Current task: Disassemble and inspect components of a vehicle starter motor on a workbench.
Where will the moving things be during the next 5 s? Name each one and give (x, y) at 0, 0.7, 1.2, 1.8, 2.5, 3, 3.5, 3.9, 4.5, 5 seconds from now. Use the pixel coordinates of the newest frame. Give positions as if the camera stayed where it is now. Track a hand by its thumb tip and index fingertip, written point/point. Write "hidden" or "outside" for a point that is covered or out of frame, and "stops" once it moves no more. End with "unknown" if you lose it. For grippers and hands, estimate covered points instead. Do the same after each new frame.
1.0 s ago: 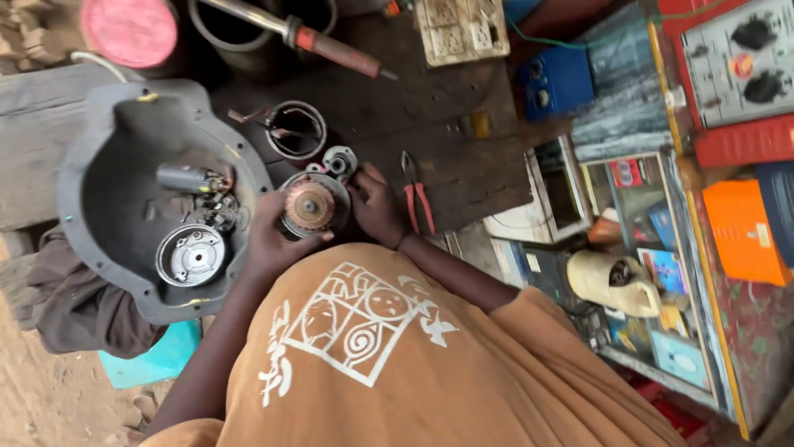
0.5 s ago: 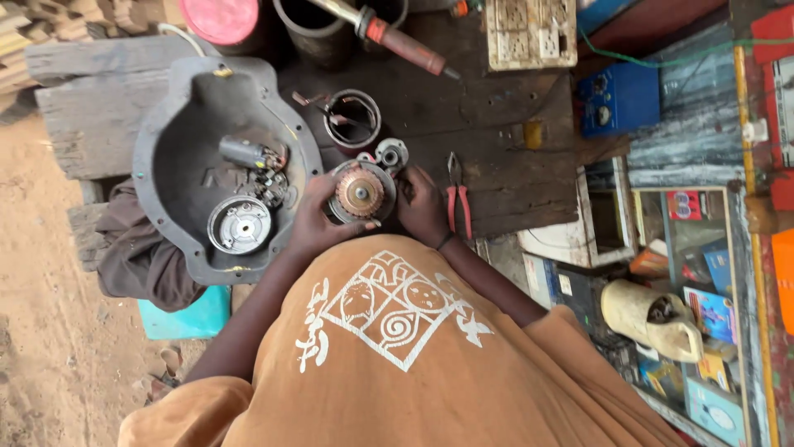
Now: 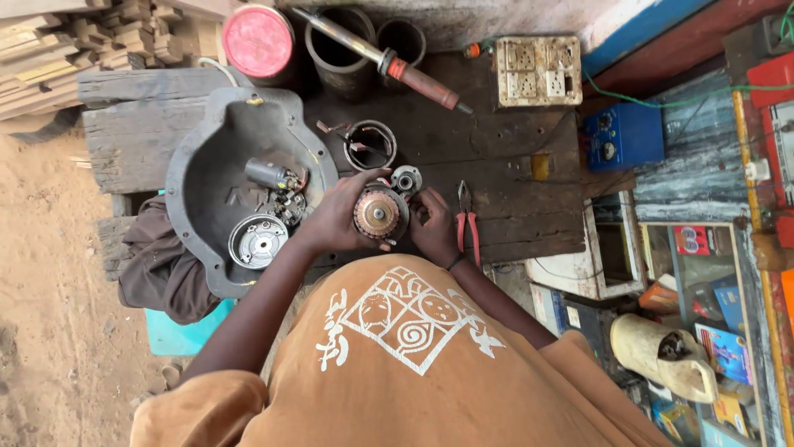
starter motor housing with copper armature: (382, 211) (385, 212) (389, 211) (387, 214) (400, 216) (395, 218) (392, 212) (393, 209) (393, 207) (360, 204)
left hand: (385, 249)/(382, 170) (386, 251)/(383, 173) (388, 253)/(384, 176) (387, 256)/(382, 186) (386, 264)/(387, 201) (381, 263)/(384, 200) (384, 261)/(380, 195) (387, 257)/(381, 189) (387, 250)/(379, 181) (356, 235)/(350, 181)
right hand: (410, 208)/(411, 203) (410, 206)/(413, 207) (417, 206)/(419, 206) (415, 209)/(416, 208) (424, 216)/(421, 204) (420, 216)/(421, 206) (416, 211)/(419, 200) (413, 212)/(414, 193) (418, 213)/(415, 203) outside/(613, 431)

